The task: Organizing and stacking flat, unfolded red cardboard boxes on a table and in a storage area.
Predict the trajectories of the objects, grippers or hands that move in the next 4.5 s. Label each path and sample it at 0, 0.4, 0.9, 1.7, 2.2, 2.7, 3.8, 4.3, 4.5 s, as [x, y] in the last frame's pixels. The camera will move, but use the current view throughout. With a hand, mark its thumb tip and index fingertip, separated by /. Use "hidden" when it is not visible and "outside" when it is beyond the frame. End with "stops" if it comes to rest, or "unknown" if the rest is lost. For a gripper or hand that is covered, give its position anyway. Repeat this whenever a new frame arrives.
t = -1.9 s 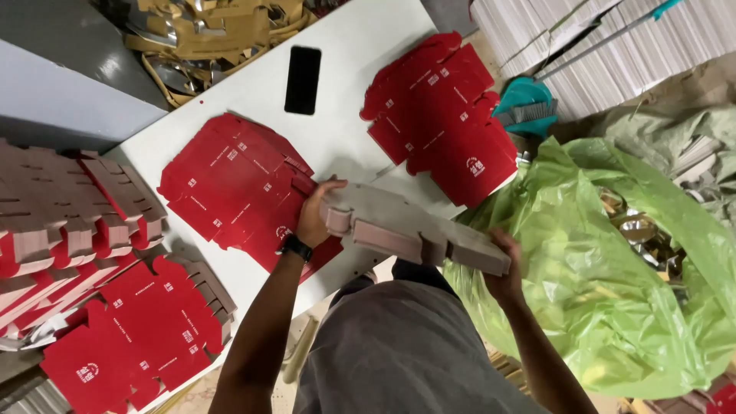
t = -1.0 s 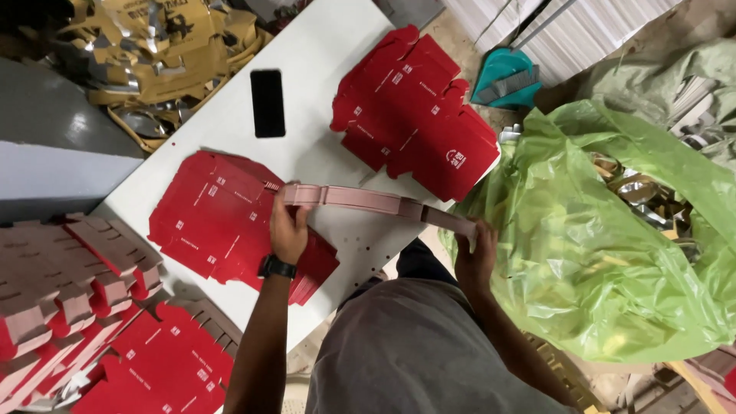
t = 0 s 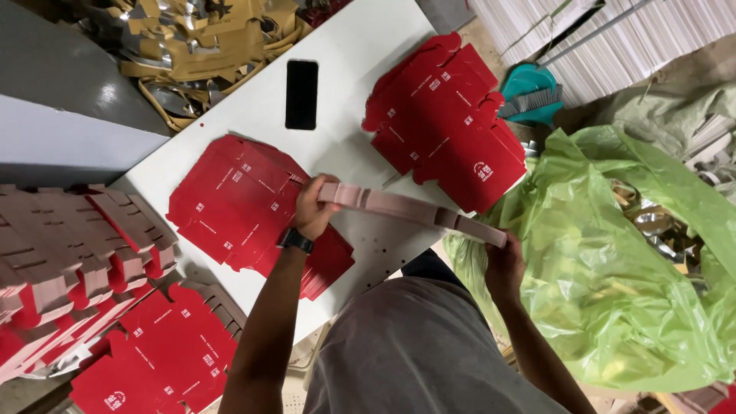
thick stack of flat red box blanks: [408, 210] [405, 241] [350, 333] outside outside outside [439, 397] [459, 367] [458, 359]
left hand: [345, 206]/[336, 183] [223, 211]/[274, 216] [201, 323]/[245, 296] outside outside outside outside/[340, 367] outside/[355, 335] outside/[352, 331]
right hand: [491, 242]/[503, 230] [554, 248]/[571, 182] [385, 274]/[346, 238] [301, 374]/[345, 354] outside/[303, 391] outside [527, 362]/[482, 301] [528, 315]/[496, 274] [506, 281]/[484, 287]

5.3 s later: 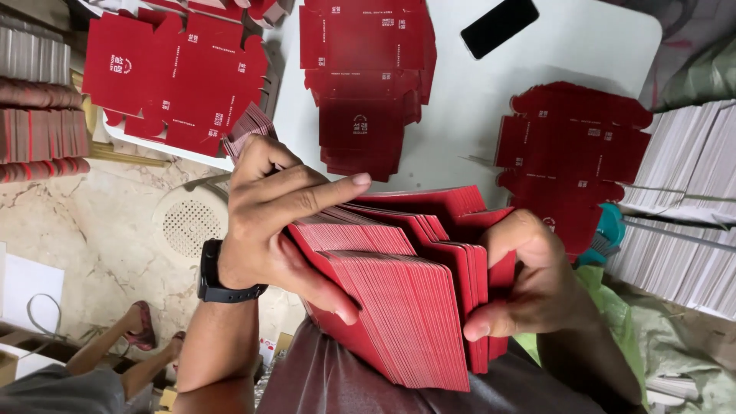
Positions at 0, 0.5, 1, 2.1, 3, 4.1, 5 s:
thick stack of flat red box blanks: [391, 282] [314, 278] [343, 288] [493, 296] [456, 280] [328, 245] [479, 270]
left hand: [351, 334]/[358, 181] [270, 324]/[284, 174] [303, 338]/[321, 186] [482, 352]/[480, 198] [450, 330]/[452, 178] [325, 294]/[331, 125] [447, 334]/[453, 162]
right hand: [471, 330]/[485, 265] [380, 356]/[397, 271] [404, 341]/[420, 278] [552, 289]/[544, 264] [514, 285]/[519, 246] [372, 332]/[389, 229] [499, 326]/[522, 257]

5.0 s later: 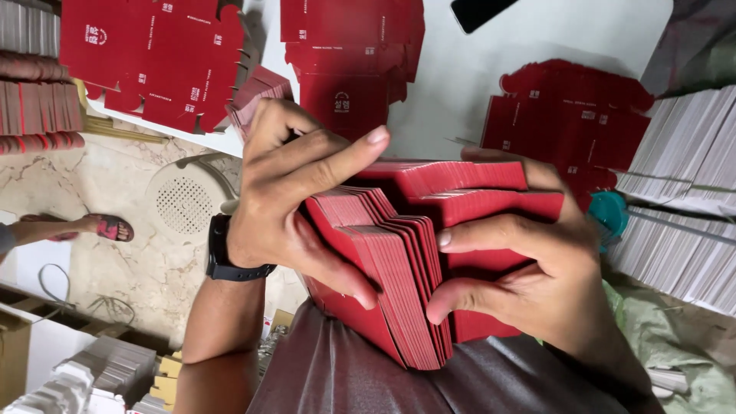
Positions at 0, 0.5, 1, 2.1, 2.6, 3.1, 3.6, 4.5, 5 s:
thick stack of flat red box blanks: [403, 253] [437, 272] [346, 269] [173, 228] [245, 241] [348, 254] [371, 242] [347, 3] [328, 30]
thin stack of flat red box blanks: hidden hidden hidden hidden hidden hidden hidden [181, 236] [200, 178]
left hand: [369, 318]/[375, 135] [405, 328]/[409, 149] [364, 322]/[364, 143] [234, 283]/[243, 100] [288, 291]/[292, 107] [369, 303]/[355, 115] [366, 286]/[387, 176] [96, 238]/[32, 168] [166, 161]/[83, 97]
right hand: [423, 312]/[449, 240] [482, 258]/[476, 242] [405, 305]/[434, 238] [280, 269]/[320, 209] [335, 270]/[363, 217] [412, 256]/[459, 214] [414, 221]/[414, 127] [422, 97]/[427, 81] [386, 119]/[389, 109]

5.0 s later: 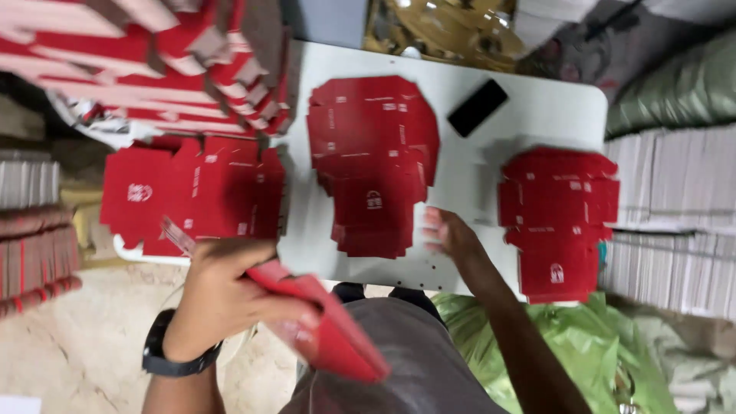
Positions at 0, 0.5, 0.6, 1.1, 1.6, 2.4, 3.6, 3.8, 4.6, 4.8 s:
pile of flat red box blanks: [373, 167] [373, 167] [369, 162] [354, 180] [360, 231] [354, 222] [391, 236] [388, 229] [397, 239] [405, 238]
thin stack of flat red box blanks: [316, 322] [548, 204] [573, 202] [545, 231] hidden hidden hidden hidden hidden hidden
left hand: [323, 324]/[249, 285] [493, 140]/[494, 95] [424, 107]/[421, 80] [378, 82]/[365, 76] [384, 164]/[365, 145] [375, 230]/[378, 210] [359, 201]/[378, 146] [359, 193]/[361, 133] [373, 205]/[383, 152] [371, 198]/[382, 148]
right hand: [445, 228]/[430, 211] [600, 306]/[607, 280] [586, 290]/[588, 271] [458, 344]/[472, 336] [415, 277]/[417, 287] [422, 303]/[423, 298] [464, 295]/[504, 280] [454, 291]/[501, 276] [466, 288]/[506, 277] [468, 285]/[514, 279]

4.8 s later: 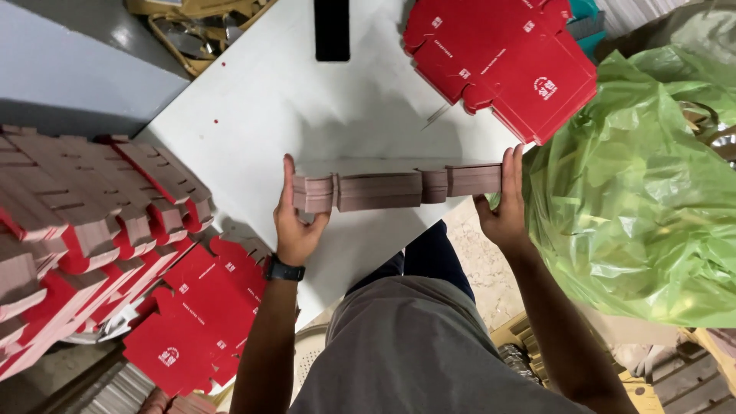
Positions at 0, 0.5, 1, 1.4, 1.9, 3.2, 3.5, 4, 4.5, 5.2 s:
pile of flat red box blanks: [397, 189] [401, 174] [311, 268] outside [123, 401] [214, 312] stops
pile of flat red box blanks: [500, 60] [500, 60] [500, 60] [500, 60] [500, 60] [500, 60] [493, 47] [517, 78] [529, 109] [479, 86]
left hand: [323, 206]/[283, 164] [332, 200]/[311, 167] [292, 301]/[267, 293] [168, 384]/[162, 376] [146, 361]/[159, 361] unknown
right hand: [476, 188]/[508, 151] [500, 180]/[513, 151] [403, 163]/[393, 115] [235, 283]/[241, 268] [195, 292]/[216, 268] [566, 153]/[565, 163] [545, 103]/[554, 111] [562, 108]/[564, 112] [602, 133]/[601, 101] [548, 77]/[582, 3]

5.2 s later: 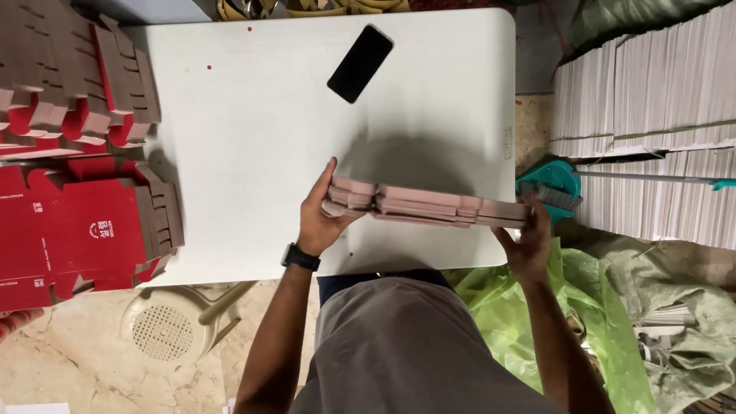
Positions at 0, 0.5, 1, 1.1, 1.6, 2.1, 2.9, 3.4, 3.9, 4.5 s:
pile of flat red box blanks: [425, 205] [427, 205] [428, 208] [424, 212] [421, 211] [424, 208] [439, 201] [447, 214] [442, 200] [337, 340]
left hand: [366, 209]/[331, 159] [355, 206]/[331, 171] [368, 196]/[344, 191] [367, 204]/[344, 200] [364, 212]/[342, 205] [386, 220]/[370, 213] [379, 212]/[349, 173] [386, 216]/[363, 179] [348, 155]/[348, 166] [202, 282]/[242, 266]
right hand: [493, 228]/[545, 195] [504, 230]/[534, 203] [513, 202]/[524, 191] [503, 205]/[513, 195] [476, 231]/[497, 227] [487, 224]/[500, 218] [527, 237]/[553, 215] [532, 243]/[555, 222] [557, 246]/[577, 217] [399, 316]/[397, 277]

